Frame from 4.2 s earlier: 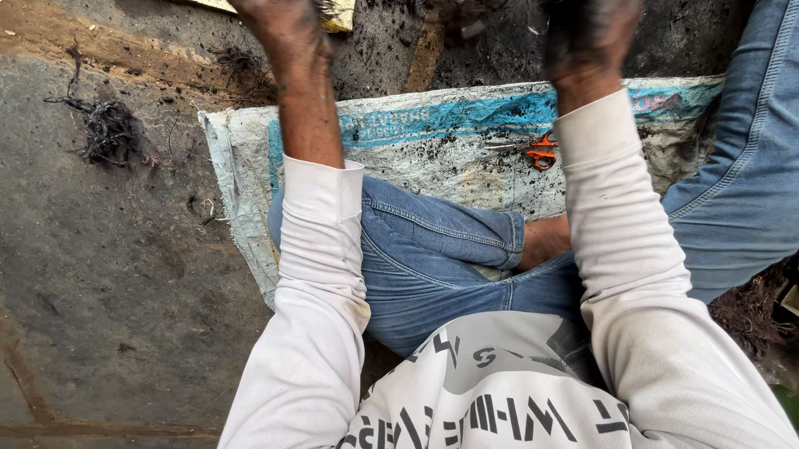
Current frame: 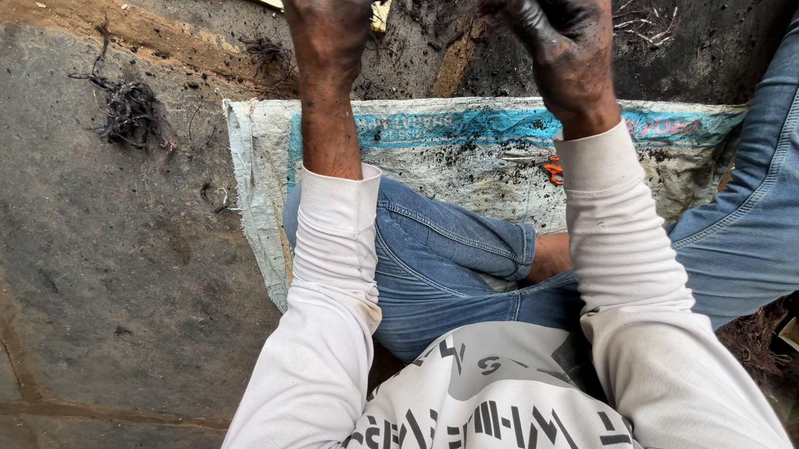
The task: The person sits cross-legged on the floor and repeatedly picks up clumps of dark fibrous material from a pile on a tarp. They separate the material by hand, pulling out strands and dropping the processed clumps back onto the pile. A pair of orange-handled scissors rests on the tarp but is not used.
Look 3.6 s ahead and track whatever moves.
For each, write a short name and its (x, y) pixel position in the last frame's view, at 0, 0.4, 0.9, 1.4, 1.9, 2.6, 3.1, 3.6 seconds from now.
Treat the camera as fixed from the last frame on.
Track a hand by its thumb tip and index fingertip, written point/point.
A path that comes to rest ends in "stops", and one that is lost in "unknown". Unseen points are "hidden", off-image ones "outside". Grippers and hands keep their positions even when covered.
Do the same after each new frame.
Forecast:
tangled clump of dark fibers: hidden (429, 8) (414, 23) (423, 24) (441, 24) (443, 10) (470, 12) (477, 17)

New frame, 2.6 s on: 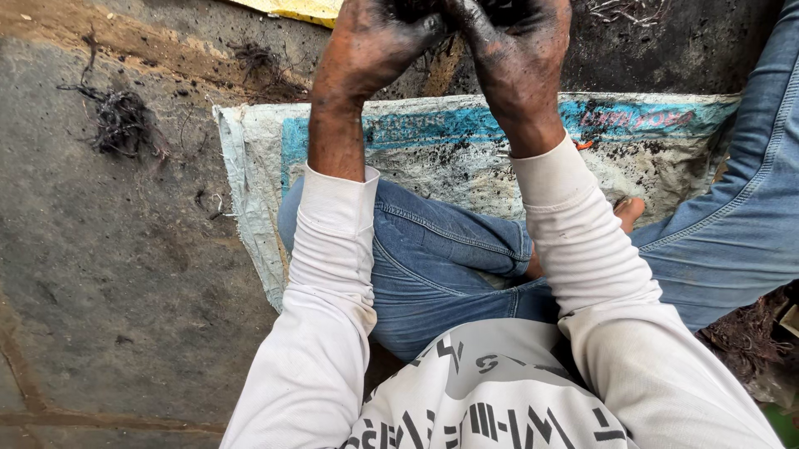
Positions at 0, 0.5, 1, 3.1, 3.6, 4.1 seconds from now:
tangled clump of dark fibers: (427, 10) (455, 12) (463, 16) (433, 38) (447, 40) (434, 32)
left hand: (436, 28)/(442, 7) (437, 6)/outside (453, 15)/(441, 1) (416, 13)/outside (428, 20)/outside outside
right hand: (455, 3)/outside (486, 2)/outside (522, 15)/(518, 9) (555, 15)/(544, 30) unknown

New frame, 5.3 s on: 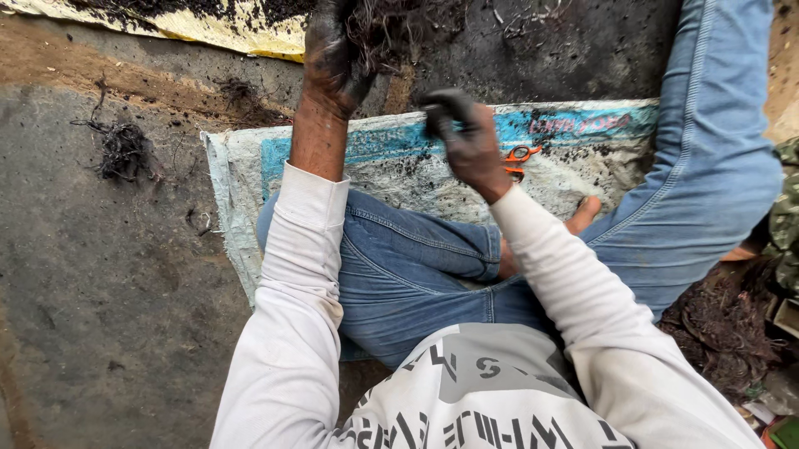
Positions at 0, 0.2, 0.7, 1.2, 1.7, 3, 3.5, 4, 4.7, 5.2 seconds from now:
tangled clump of dark fibers: (390, 27) (427, 35) (426, 23) (416, 49) (385, 47) (398, 56) (392, 51) (386, 46) (389, 49) (382, 50)
left hand: (338, 6)/outside (383, 23)/(393, 18) (381, 13)/(392, 1) (374, 9)/outside (374, 9)/outside (371, 34)/(370, 21) unknown
right hand: (431, 105)/(422, 98) (512, 59)/(492, 48) (373, 122)/(383, 58) (475, 44)/(473, 8) (517, 61)/(534, 17) (420, 83)/(427, 52) (469, 53)/(468, 56) (478, 35)/(477, 25) (461, 35)/(463, 28) (489, 25)/(482, 38)

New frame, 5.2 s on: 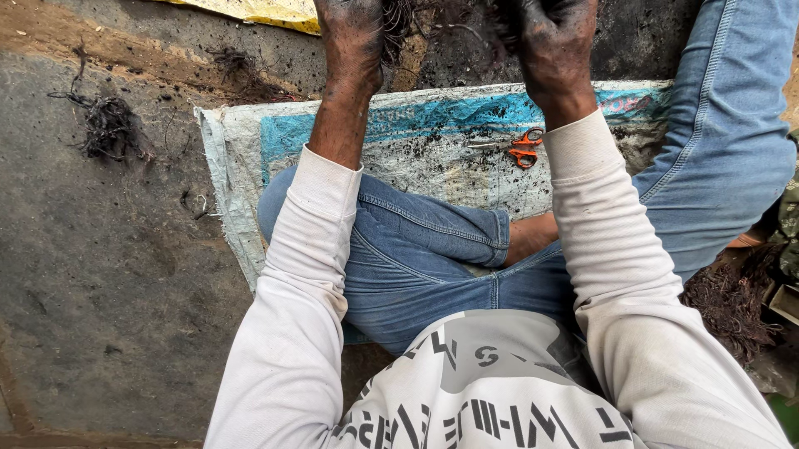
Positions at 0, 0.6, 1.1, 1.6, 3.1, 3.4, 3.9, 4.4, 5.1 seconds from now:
tangled clump of dark fibers: (397, 20) (397, 24) (414, 28) (427, 30) (434, 32) (409, 34) (407, 36) (408, 36) (402, 40)
left hand: outside outside outside outside (384, 37)/(395, 10) (380, 37)/(389, 8) stops
right hand: outside/(516, 9) (502, 8)/(504, 4) (460, 35)/(466, 19) (531, 10)/outside (490, 36)/(491, 29) (486, 37)/(481, 22) (500, 35)/(496, 25) (492, 39)/(497, 26) (506, 38)/(495, 32)

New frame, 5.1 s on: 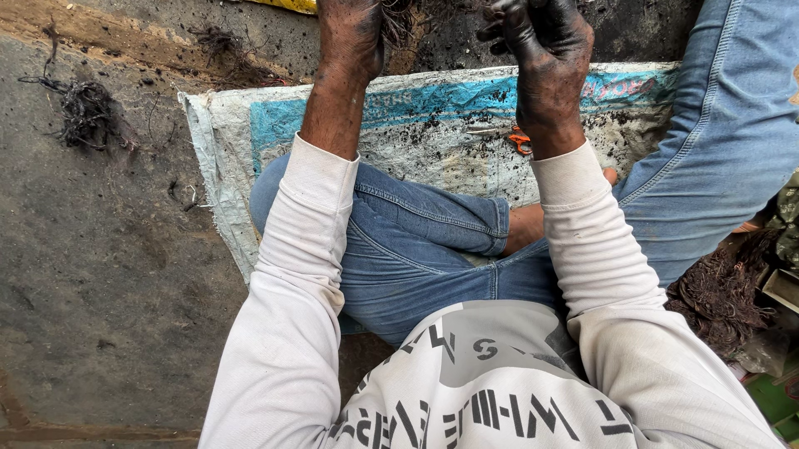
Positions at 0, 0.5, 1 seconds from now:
right hand: (515, 16)/(503, 9) (498, 28)/(494, 22) (499, 15)/(496, 3)

